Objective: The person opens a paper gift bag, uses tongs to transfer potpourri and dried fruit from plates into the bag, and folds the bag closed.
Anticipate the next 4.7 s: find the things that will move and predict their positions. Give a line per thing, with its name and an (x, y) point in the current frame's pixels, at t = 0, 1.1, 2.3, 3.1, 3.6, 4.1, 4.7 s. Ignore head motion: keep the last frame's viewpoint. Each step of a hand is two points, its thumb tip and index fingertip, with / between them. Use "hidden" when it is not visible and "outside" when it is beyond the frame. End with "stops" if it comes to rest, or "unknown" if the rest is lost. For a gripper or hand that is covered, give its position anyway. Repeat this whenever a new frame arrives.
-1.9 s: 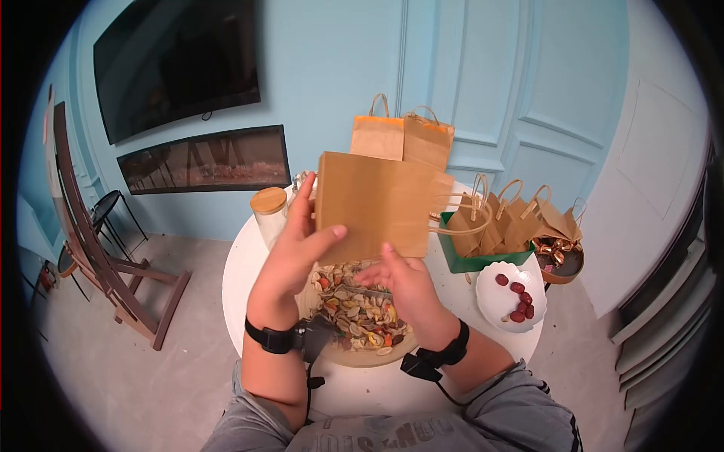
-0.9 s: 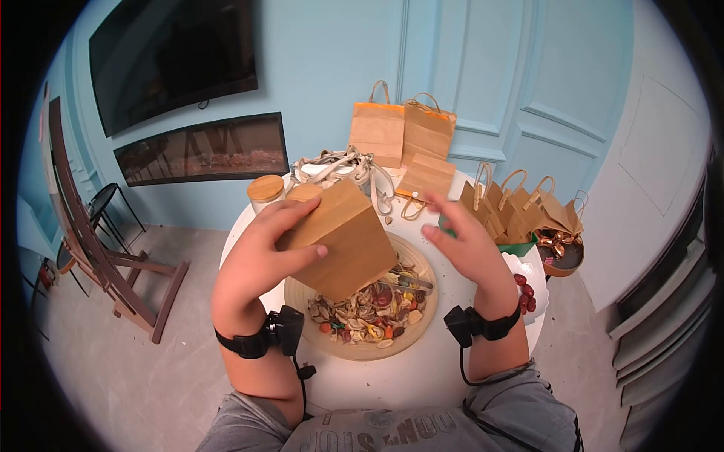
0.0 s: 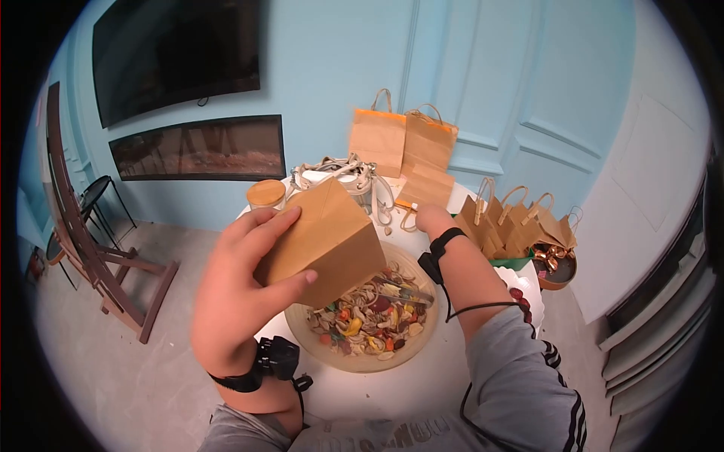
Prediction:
small brown paper bag: (325, 243) (281, 230) (294, 268) (350, 188) (403, 232) stops
small brown paper bag: (474, 224) (474, 224) (474, 224) (474, 224) (474, 228) (490, 185) (381, 203)
wooden clothespin: (478, 211) (478, 211) (478, 211) (478, 211) (478, 211) (523, 167) (447, 214)
left hand: (308, 278)/(293, 216) (279, 271)/(259, 212) (291, 323)/(275, 249) (320, 197)/(290, 173) (331, 234)/(323, 198) (358, 254)/(354, 217) (335, 207)/(332, 175)
right hand: (420, 218)/(419, 219) (400, 212)/(399, 213) (388, 278)/(378, 270) (511, 227)/(508, 223) (478, 236)/(479, 230) (513, 213)/(510, 196) (483, 237)/(476, 225)

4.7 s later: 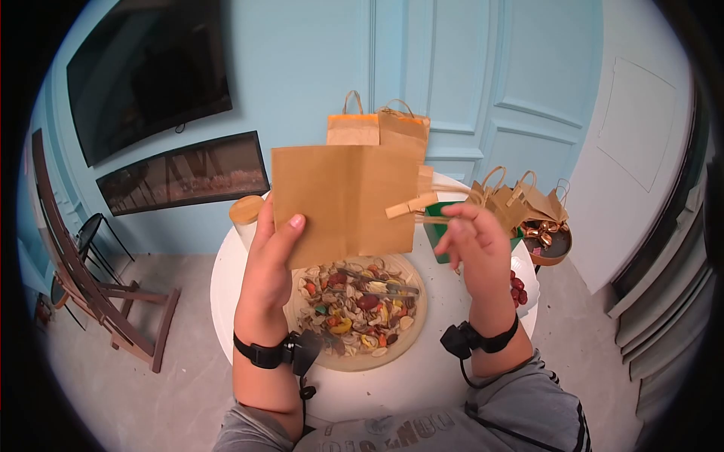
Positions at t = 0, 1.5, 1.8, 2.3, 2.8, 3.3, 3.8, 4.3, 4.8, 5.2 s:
small brown paper bag: (344, 205) (302, 256) (297, 250) (299, 243) (292, 246) (231, 195) (363, 188) (376, 173) (347, 210) (325, 201)
wooden clothespin: (411, 206) (440, 214) (442, 227) (448, 273) stops
left hand: (295, 215)/(294, 184) (282, 266)/(267, 219) (270, 270)/(252, 211) (280, 269)/(260, 215) (275, 276)/(253, 221) (190, 234)/(165, 196) (354, 237)/(328, 198) (308, 221)/(261, 177) (319, 233)/(274, 175) (269, 222)/(286, 196)
right hand: (449, 224)/(443, 212) (464, 202)/(464, 214) (456, 218)/(463, 228) (450, 304)/(458, 296) (458, 333)/(456, 327) (384, 297)/(374, 276) (434, 207)/(408, 186) (409, 183)/(395, 178) (389, 265)/(379, 252) (381, 288)/(372, 295)

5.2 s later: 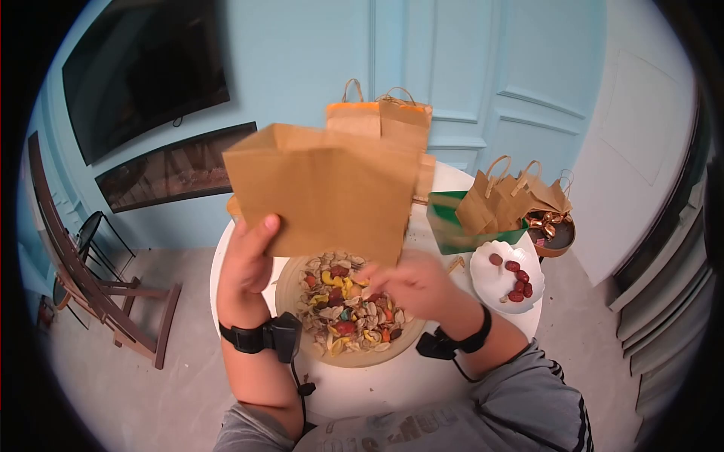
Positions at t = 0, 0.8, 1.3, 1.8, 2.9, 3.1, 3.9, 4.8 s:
small brown paper bag: (325, 192) (324, 210) (317, 165) (376, 161) (357, 186) stops
small brown paper bag: (478, 207) (478, 207) (478, 207) (478, 207) (466, 153) (387, 212) (352, 237) (315, 248)
wooden clothespin: (490, 189) (490, 189) (490, 189) (490, 189) (497, 147) (473, 183) (417, 233) (460, 192)
left hand: (266, 216)/(284, 187) (297, 235)/(269, 188) (260, 210)/(279, 186) (255, 210)/(204, 169) (284, 223)/(241, 168) (342, 256)/(301, 180) (299, 221)/(305, 184) (304, 240)/(274, 189)
right hand: (385, 282)/(376, 290) (382, 280)/(375, 267) (377, 306)/(347, 273) (406, 180)/(400, 158) (495, 162)/(489, 173) (470, 203)/(452, 213) (430, 219)/(422, 225) (481, 190)/(476, 192)

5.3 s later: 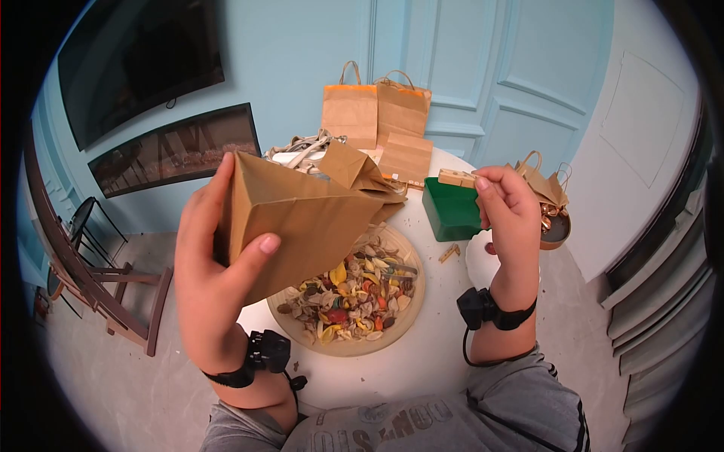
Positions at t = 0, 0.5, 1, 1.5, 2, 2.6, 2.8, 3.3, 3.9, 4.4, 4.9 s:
small brown paper bag: (294, 226) (302, 227) (264, 264) (296, 232) (328, 179) (421, 132) (393, 113) (365, 135) stops
small brown paper bag: (521, 176) (521, 176) (521, 176) (521, 176) (521, 176) (521, 176) (521, 176) (521, 176) (501, 194) hidden (355, 177)
wooden clothespin: (457, 179) (455, 182) (457, 182) (452, 204) (442, 232) (432, 260) stops
wooden clothespin: (519, 175) (519, 175) (519, 175) (519, 175) (519, 175) (519, 175) (519, 175) (519, 175) (519, 175) (472, 109) (426, 147)
left hand: (279, 239)/(243, 165) (278, 224)/(239, 161) (177, 202)/(245, 177) (188, 194)/(236, 173) (241, 183)/(254, 155) (245, 213)/(210, 141) (239, 210)/(207, 140) (255, 217)/(225, 139) (256, 215)/(223, 140) (317, 226)/(280, 148) (297, 191)/(309, 167)
right hand: (480, 177)/(475, 179) (475, 182)/(473, 182) (478, 182)/(475, 182) (468, 195)/(471, 192) (397, 273)/(381, 251) (460, 148)/(447, 143) (434, 137)/(425, 138) (479, 155)/(476, 151) (510, 188)/(512, 194) (489, 152)/(473, 159) (458, 196)/(437, 196)

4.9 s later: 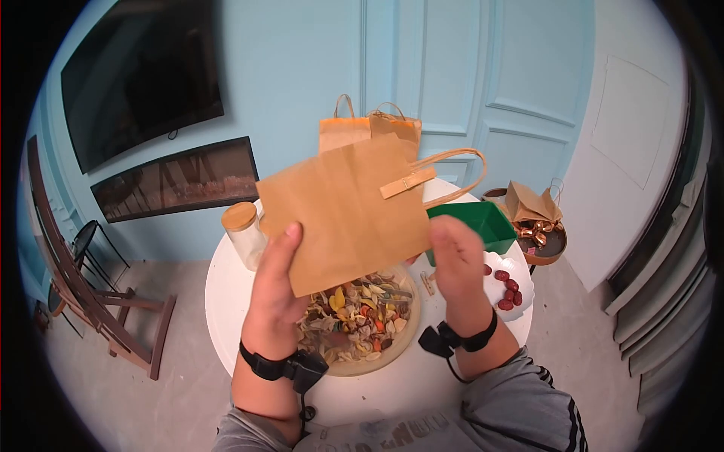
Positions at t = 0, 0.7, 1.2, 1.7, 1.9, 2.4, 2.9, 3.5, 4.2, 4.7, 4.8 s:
small brown paper bag: (344, 215) (357, 238) (297, 234) (302, 252) (300, 250) (280, 236) (287, 239) (271, 235) (229, 235) stops
wooden clothespin: (407, 183) (421, 217) (470, 191) (458, 198) (459, 198) (455, 203) (449, 209) hidden hidden hidden hidden
left hand: (298, 226)/(307, 203) (318, 245)/(316, 206) (263, 233)/(252, 195) (282, 247)/(261, 205) (280, 247)/(257, 204) (271, 257)/(233, 197) (279, 258)/(242, 198) (259, 248)/(223, 196) (233, 249)/(193, 198) stops
right hand: (438, 224)/(421, 224) (441, 200)/(423, 220) (497, 188)/(478, 203) (488, 191)/(469, 210) (489, 191)/(471, 210) (480, 195)/(469, 209) (456, 205)/(462, 212) (417, 270)/(407, 256) (403, 245)/(385, 237) (401, 257)/(397, 248) (402, 257)/(398, 249)

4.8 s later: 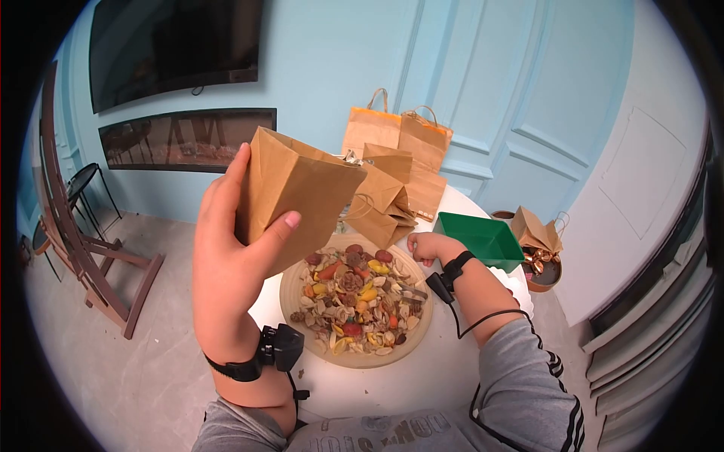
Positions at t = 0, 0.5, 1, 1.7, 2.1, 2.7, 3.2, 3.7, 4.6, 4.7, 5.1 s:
small brown paper bag: (297, 198) (306, 199) (354, 183) (427, 250) (469, 218) (442, 153) (418, 192) stops
metal tongs: (405, 290) (405, 290) (405, 290) (405, 290) (405, 290) (405, 290) (405, 290) (398, 289) (415, 251) (417, 254) (415, 261)
left hand: (289, 217)/(249, 150) (303, 217)/(262, 151) (320, 210)/(280, 155) (394, 270)/(410, 199) (360, 257)/(365, 216) (258, 207)/(252, 178) (262, 203)/(263, 180) (258, 254)/(267, 240) (270, 298)/(276, 294) stops
right hand: (416, 258)/(413, 249) (401, 260)/(392, 249) (466, 264)/(467, 204) (472, 277)/(475, 263) (510, 253)/(514, 244) (464, 154)/(465, 150) (425, 241)/(425, 240) (404, 299)/(392, 278) (435, 273)/(436, 263) (430, 272)/(436, 262) (425, 274)/(434, 265)

